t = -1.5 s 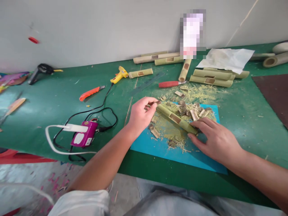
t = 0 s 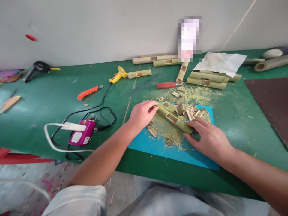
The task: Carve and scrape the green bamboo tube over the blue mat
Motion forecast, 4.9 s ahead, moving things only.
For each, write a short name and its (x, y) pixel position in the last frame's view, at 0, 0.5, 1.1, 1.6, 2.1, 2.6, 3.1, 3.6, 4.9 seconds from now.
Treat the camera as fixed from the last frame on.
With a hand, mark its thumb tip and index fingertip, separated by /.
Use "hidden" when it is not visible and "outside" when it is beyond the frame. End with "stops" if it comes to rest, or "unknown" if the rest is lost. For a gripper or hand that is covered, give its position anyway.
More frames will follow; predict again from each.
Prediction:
left hand: (156, 108)/(158, 105) (161, 111)/(161, 112) (162, 112)/(163, 113) (161, 111)/(162, 112) (161, 111)/(163, 111) (161, 111)/(163, 109) (163, 112)/(165, 111) (161, 110)/(163, 109) (160, 109)/(161, 109)

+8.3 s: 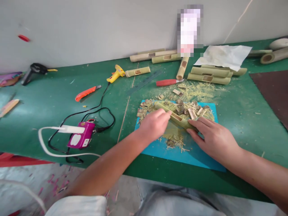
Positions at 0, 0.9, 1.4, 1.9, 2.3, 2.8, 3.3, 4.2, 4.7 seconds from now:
left hand: (166, 114)/(169, 111) (165, 112)/(168, 109) (169, 115)/(170, 114) (171, 120)/(174, 116) (170, 117)/(171, 115) (161, 107)/(162, 106) (163, 109)/(163, 110) (156, 105)/(159, 105) (155, 105)/(157, 108)

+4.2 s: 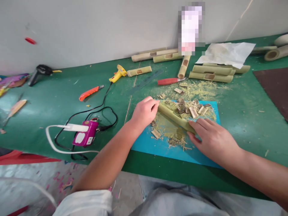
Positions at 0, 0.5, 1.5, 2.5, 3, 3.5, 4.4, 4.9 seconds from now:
green bamboo tube with slot: (176, 119) (175, 119) (174, 119) (175, 114) (171, 126) (173, 122) (180, 117) (178, 117)
small scraping blade: (158, 102) (157, 103) (157, 104) (153, 100) (144, 100) (138, 97) (157, 104) (157, 105)
left hand: (158, 103)/(161, 104) (157, 104)/(159, 107) (156, 104)/(158, 109) (154, 100)/(157, 99) (149, 97)/(152, 95) (143, 94)/(146, 93) (157, 105)/(160, 105) (157, 105)/(160, 106)
right hand: (190, 130)/(191, 126) (188, 130)/(190, 127) (189, 132)/(190, 131) (190, 124)/(192, 123) (190, 136)/(189, 133) (189, 131)/(189, 127) (194, 126)/(195, 122) (193, 127)/(194, 125)

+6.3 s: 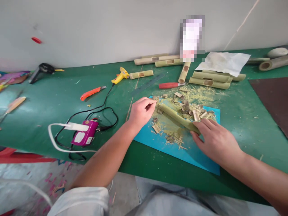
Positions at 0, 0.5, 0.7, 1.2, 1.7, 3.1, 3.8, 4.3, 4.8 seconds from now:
small scraping blade: (155, 103) (161, 106) (161, 106) (163, 108) hidden (166, 110) (163, 106) (173, 116) (166, 110)
left hand: (155, 103)/(157, 104) (160, 107)/(164, 106) (161, 107)/(163, 106) (164, 111)/(166, 111) (167, 112)/(167, 112) (163, 109)/(167, 111) (167, 111)/(167, 113) (170, 116)/(172, 114) (166, 111)/(167, 111)
right hand: (194, 130)/(194, 127) (191, 133)/(193, 128) stops

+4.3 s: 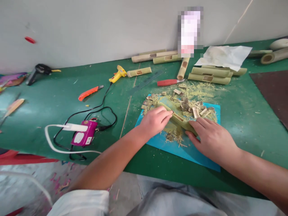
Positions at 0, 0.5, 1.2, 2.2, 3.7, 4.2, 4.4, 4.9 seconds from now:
small scraping blade: (172, 113) (165, 107) (163, 106) (172, 113) hidden (163, 105) (163, 105) (167, 109)
left hand: (169, 113)/(171, 112) (165, 108)/(166, 109) (161, 107)/(165, 106) (169, 113)/(171, 112) (166, 110)/(167, 111) stops

